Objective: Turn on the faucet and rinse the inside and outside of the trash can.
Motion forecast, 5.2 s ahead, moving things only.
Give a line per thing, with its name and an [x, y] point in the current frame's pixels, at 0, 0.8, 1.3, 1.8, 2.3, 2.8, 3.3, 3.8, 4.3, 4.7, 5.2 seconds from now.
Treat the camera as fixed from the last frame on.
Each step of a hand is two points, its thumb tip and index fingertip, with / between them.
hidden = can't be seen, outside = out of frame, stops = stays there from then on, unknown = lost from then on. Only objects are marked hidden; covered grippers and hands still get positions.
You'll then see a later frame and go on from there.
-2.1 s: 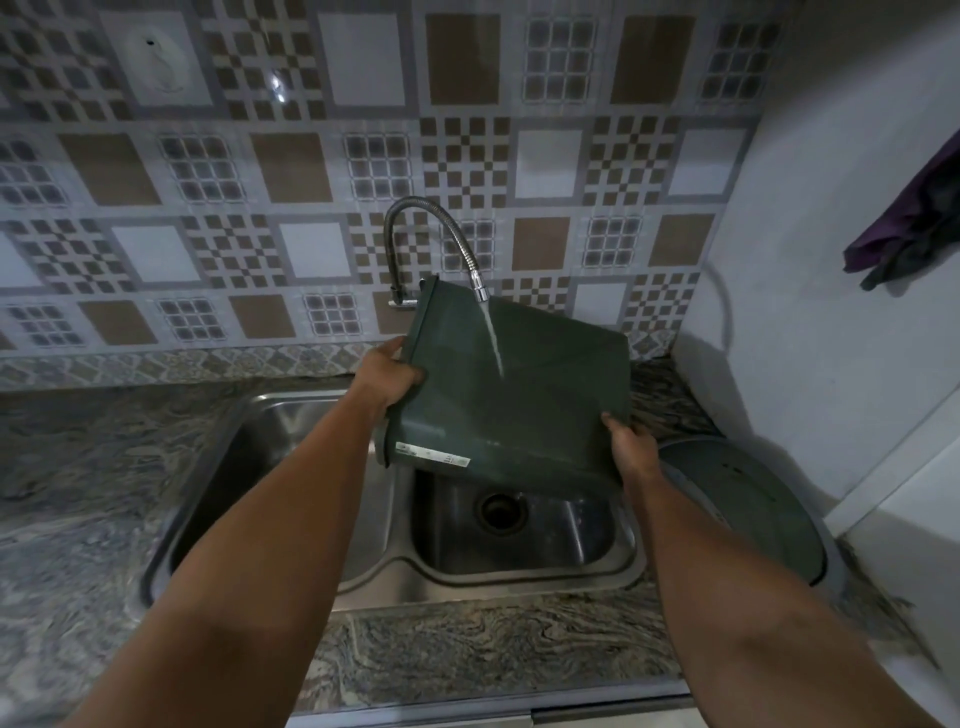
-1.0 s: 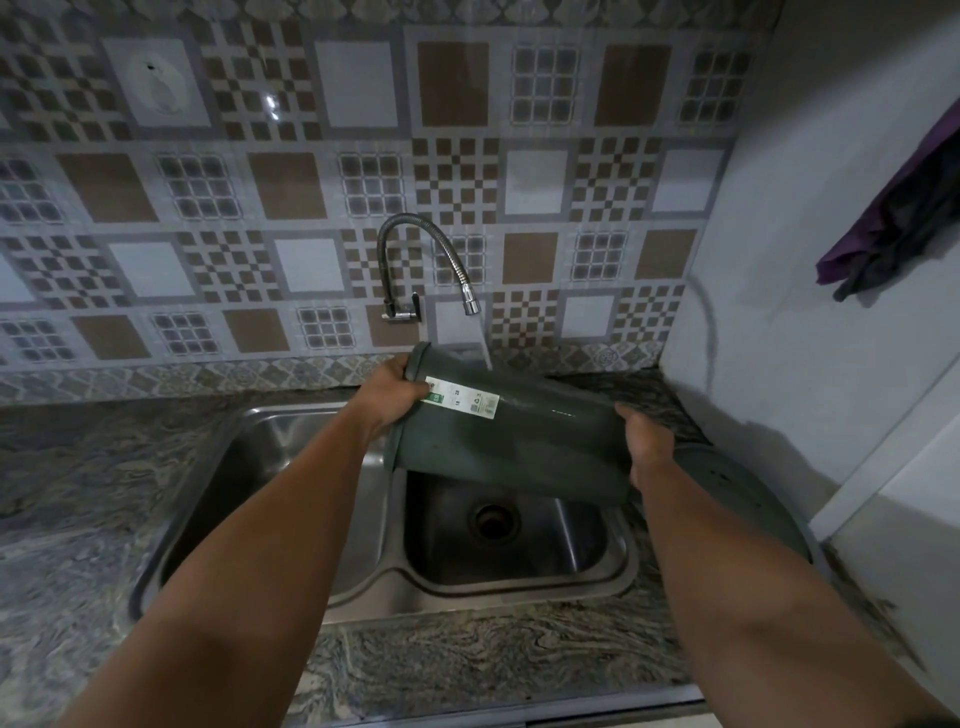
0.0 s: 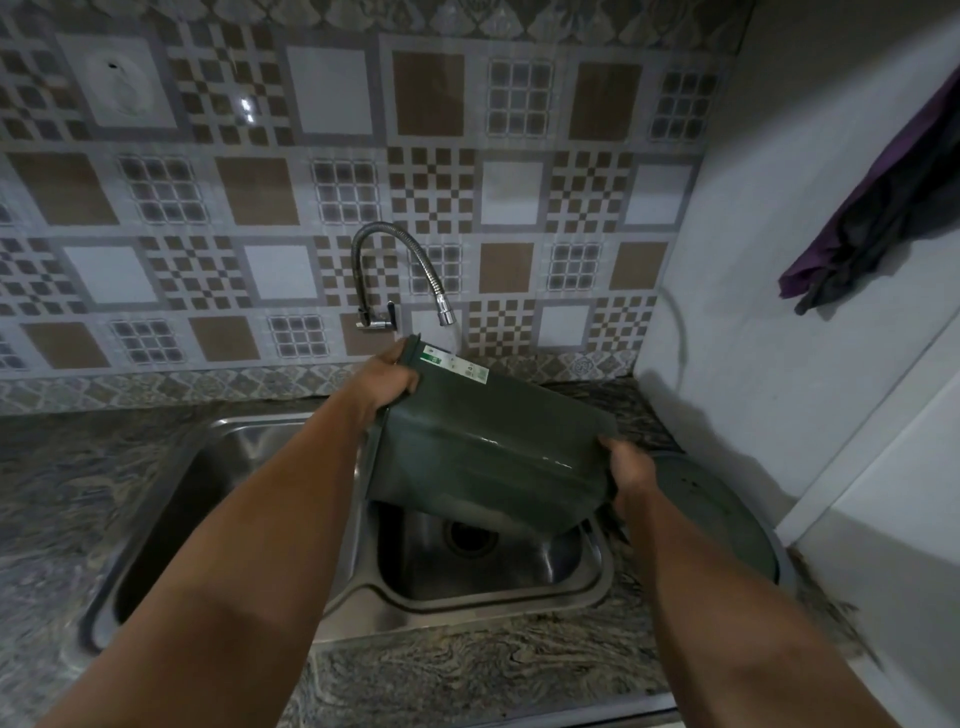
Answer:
green plastic trash can: [492, 447] [492, 463] [493, 442] [485, 448] [472, 470] [491, 475] [530, 497] [513, 513] [504, 485] [500, 406] [532, 408]
left hand: [410, 394]/[425, 348] [432, 378]/[445, 359] [412, 373]/[423, 357] [422, 388]/[415, 365] [425, 398]/[428, 378] [477, 412]/[487, 398] [514, 436]/[531, 406] [501, 421]/[476, 394] [461, 399]/[466, 386] [390, 365]/[393, 379] [398, 333]/[394, 326]
right hand: [591, 440]/[594, 444] [593, 463]/[595, 481] [593, 451]/[594, 457] [570, 489]/[578, 492] [542, 499]/[559, 522] [541, 511]/[563, 552] [567, 352]/[578, 399] [580, 401]/[570, 423] [570, 408]/[574, 415] [561, 345]/[567, 353] [587, 345]/[594, 350]

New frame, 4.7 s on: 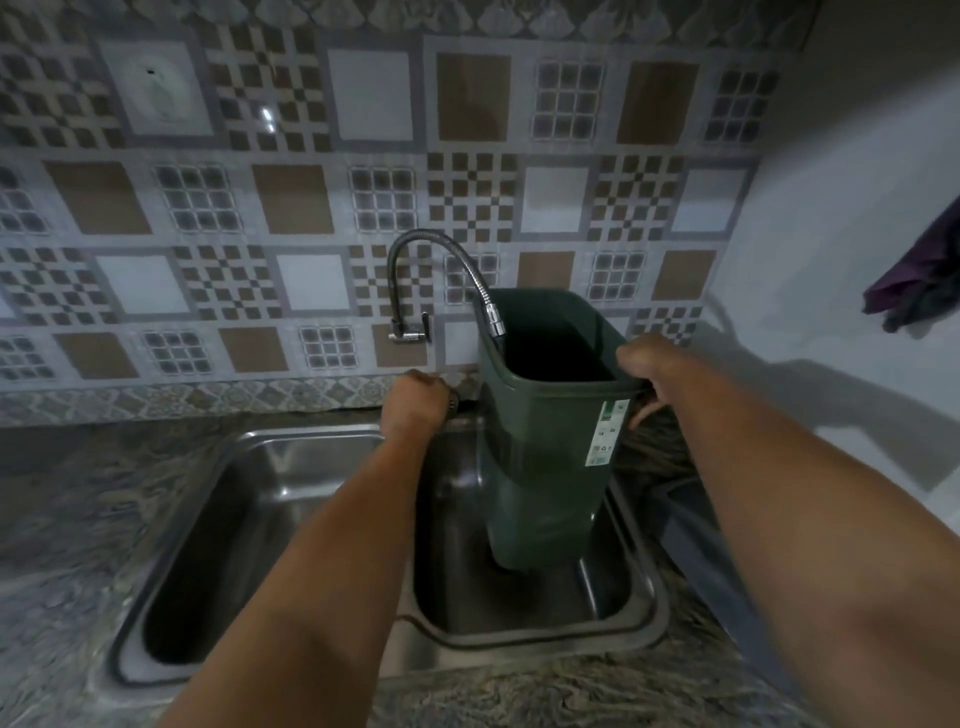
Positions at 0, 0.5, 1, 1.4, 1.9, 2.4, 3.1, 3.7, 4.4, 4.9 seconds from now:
green plastic trash can: [550, 428] [580, 428] [567, 430] [563, 430] [560, 427] [547, 430] [576, 473] [615, 472] [605, 507] [598, 534]
left hand: [432, 382]/[433, 396] [435, 345]/[430, 338] [428, 337]/[432, 331] [426, 364]/[427, 356] [451, 331]/[437, 307] [466, 368]/[468, 356] [610, 454]/[600, 436] [651, 445]/[626, 431] [590, 440]/[557, 402] [540, 478]/[485, 444]
right hand: [619, 363]/[624, 371] [642, 361]/[647, 366] [625, 372]/[625, 382] [613, 377]/[619, 386] [617, 375]/[617, 383] [596, 381]/[600, 389] [625, 380]/[622, 397] [710, 531]/[675, 587] [704, 526]/[702, 572] [705, 548]/[767, 602]

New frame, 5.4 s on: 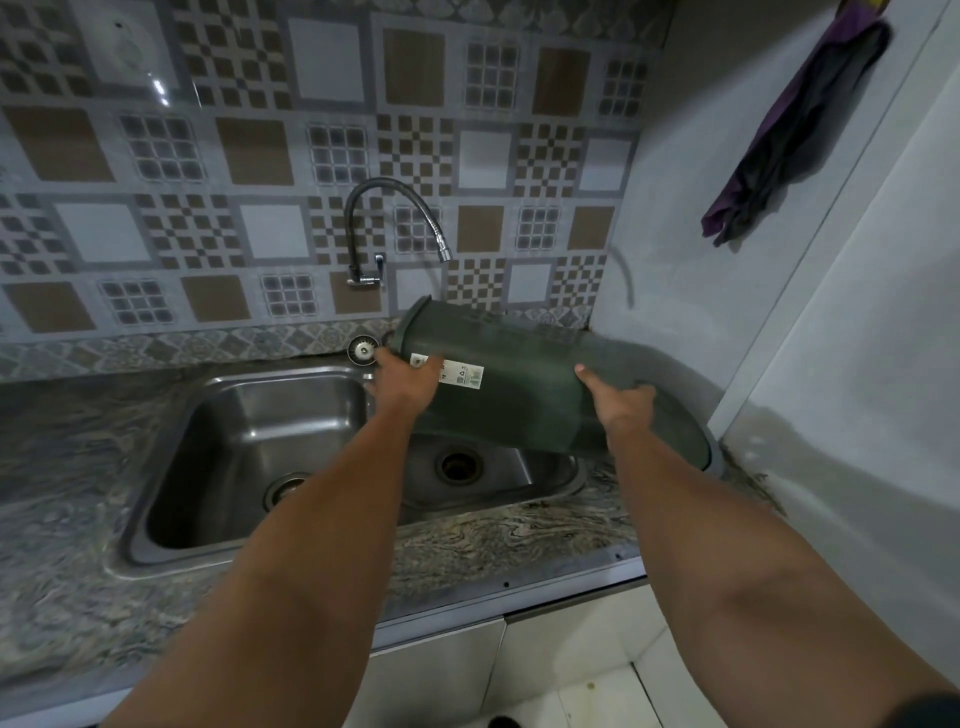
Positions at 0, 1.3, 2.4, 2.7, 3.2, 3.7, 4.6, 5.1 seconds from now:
green plastic trash can: [514, 383] [511, 338] [596, 359] [606, 343] [585, 277] [590, 280] [581, 289] [598, 296]
left hand: [438, 352]/[396, 356] [468, 386]/[476, 397] [496, 281]/[494, 292] [574, 225]/[569, 228] [626, 189]/[627, 172] [642, 221]/[642, 210] [655, 262]/[655, 258] [647, 262]/[641, 263]
right hand: [576, 362]/[631, 388] [541, 300]/[590, 276] [681, 366]/[722, 401] [688, 388]/[702, 429] [629, 329]/[618, 356] [619, 330]/[618, 340] [636, 325]/[624, 344] [641, 313]/[635, 334]

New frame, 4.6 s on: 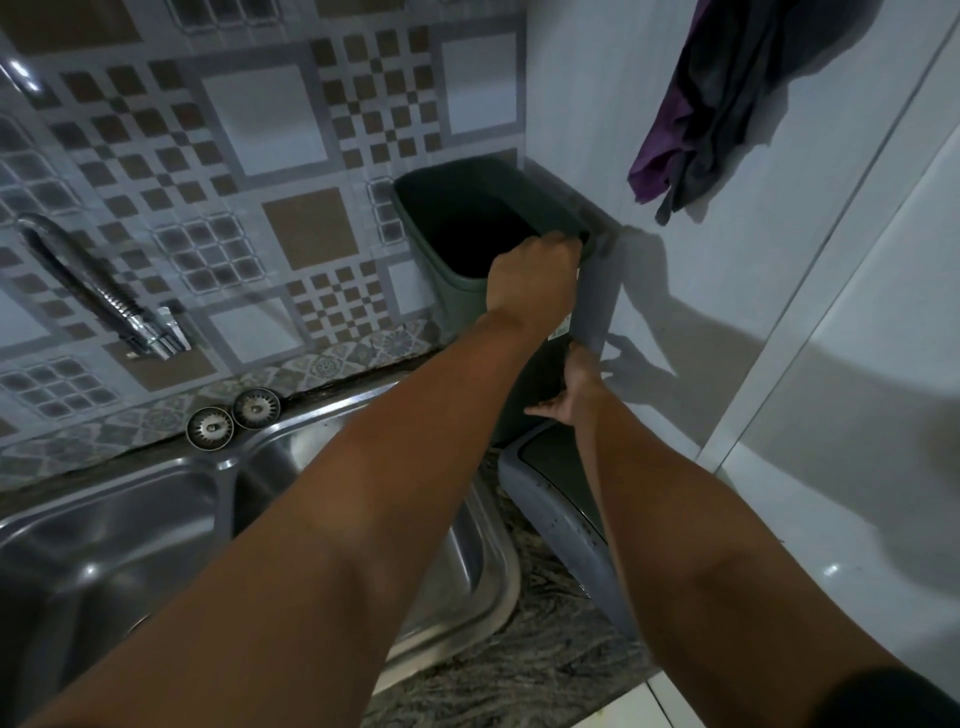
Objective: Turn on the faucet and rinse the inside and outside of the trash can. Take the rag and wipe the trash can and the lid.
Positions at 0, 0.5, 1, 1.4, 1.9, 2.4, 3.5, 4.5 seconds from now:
green plastic trash can: [483, 293] [504, 305] [502, 317] [500, 325] [492, 379] [479, 350] stops
purple and black rag: [713, 93] [713, 93] [713, 93] [713, 93] [713, 93] outside [735, 54] [312, 565]
left hand: [567, 257]/[569, 247] [551, 263]/[544, 263] [549, 269]/[545, 264] [546, 282]/[546, 263] [537, 238]/[537, 203] outside outside [161, 657]/[239, 591]
right hand: [566, 342]/[557, 363] [566, 332]/[567, 353] [562, 328]/[566, 359] [549, 343]/[557, 363] [655, 281]/[661, 281] outside outside [253, 477]/[340, 471]

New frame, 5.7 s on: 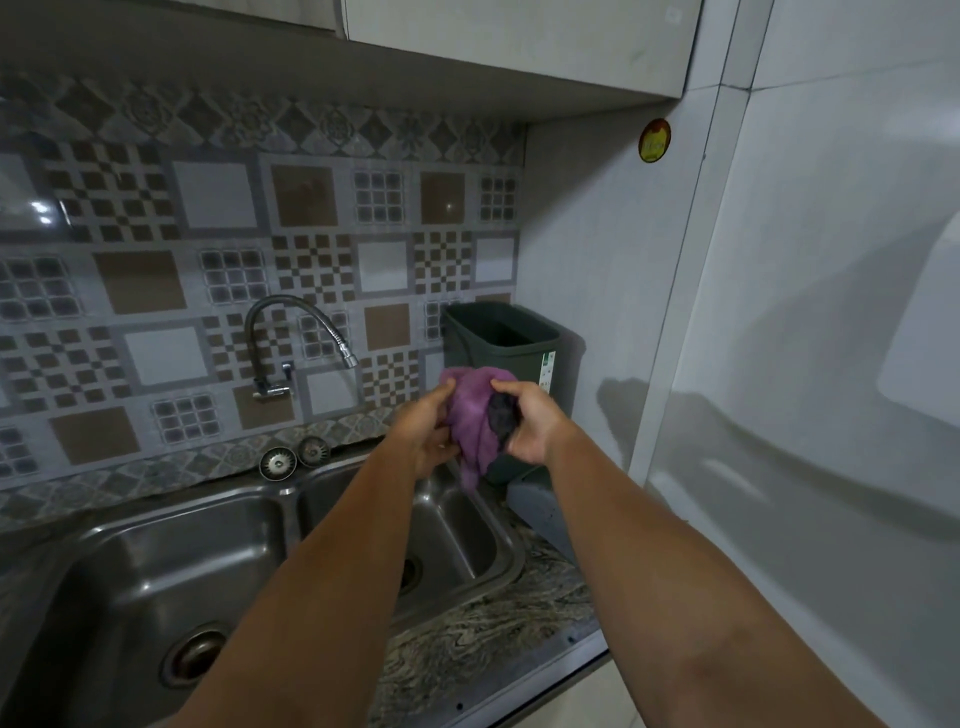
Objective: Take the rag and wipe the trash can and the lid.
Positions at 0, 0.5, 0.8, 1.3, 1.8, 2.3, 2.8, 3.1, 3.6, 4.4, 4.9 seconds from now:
green plastic trash can: [506, 360] [506, 360] [512, 372] [509, 371] [499, 349] [478, 466] [415, 580] [417, 589] [433, 622] [368, 636] [392, 586]
purple and black rag: [477, 417] [528, 398] [585, 347] [555, 364] [558, 342] [572, 419] [514, 557] [493, 569] [500, 609] [459, 542] [431, 634]
left hand: [457, 387]/[468, 404] [493, 375]/[480, 388] [501, 322]/[484, 336] [487, 346]/[475, 344] [462, 313]/[458, 309] [408, 378]/[413, 384] [314, 498]/[325, 471] [381, 461]/[353, 458] [423, 577]/[390, 575] [367, 565]/[357, 568] [385, 544]/[358, 575]
right hand: [488, 387]/[479, 396] [545, 366]/[528, 377] [662, 332]/[690, 369] [562, 339]/[558, 344] [569, 316]/[552, 317] [586, 372]/[554, 390] [535, 509]/[514, 506] [509, 526]/[494, 537] [524, 566]/[507, 585] [427, 577]/[445, 547] [385, 654]/[415, 636]

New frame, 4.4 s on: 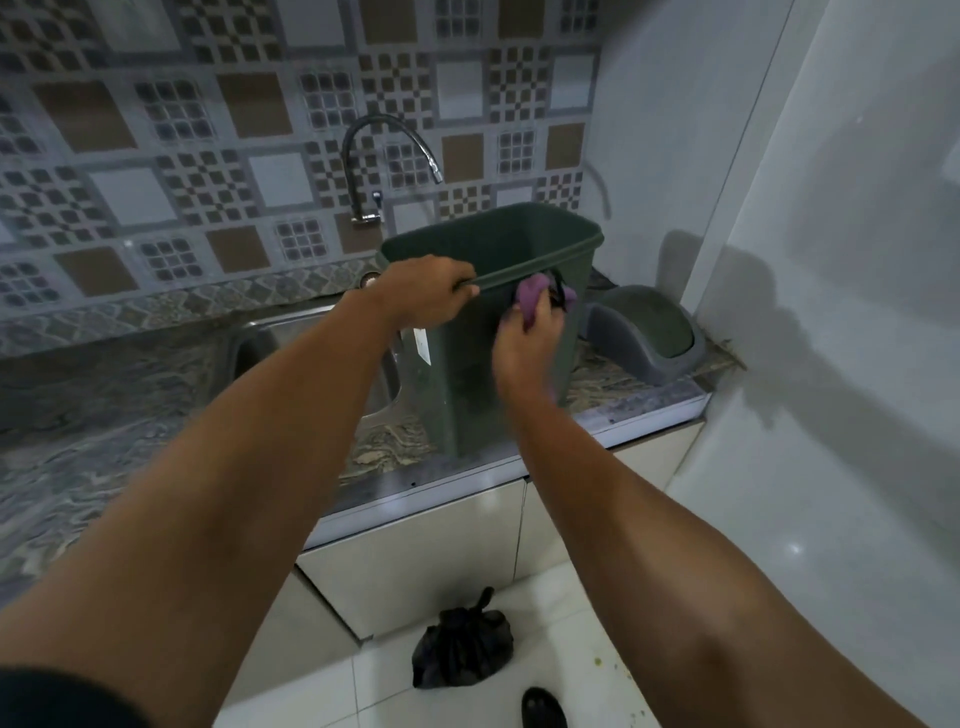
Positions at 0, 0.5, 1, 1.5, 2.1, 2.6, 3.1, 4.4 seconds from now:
green plastic trash can: [477, 330] [492, 304] [488, 329] [479, 346] [491, 325] [490, 336] [478, 332] [485, 338]
purple and black rag: [537, 294] [510, 372] [481, 452] [535, 320] [505, 407] [494, 426] [513, 321] [456, 422]
left hand: [476, 287]/[467, 294] [485, 282]/[467, 299] [478, 305]/[476, 312] [490, 295]/[475, 302] [480, 291]/[464, 303] [505, 303]/[485, 276] [476, 291]/[457, 286] [494, 292]/[476, 296]
right hand: [514, 309]/[525, 299] [479, 375]/[497, 376] [512, 419]/[495, 425] [517, 337]/[524, 327] [514, 383]/[508, 376] [522, 379]/[504, 383] [480, 342]/[501, 323] [433, 403]/[440, 401]

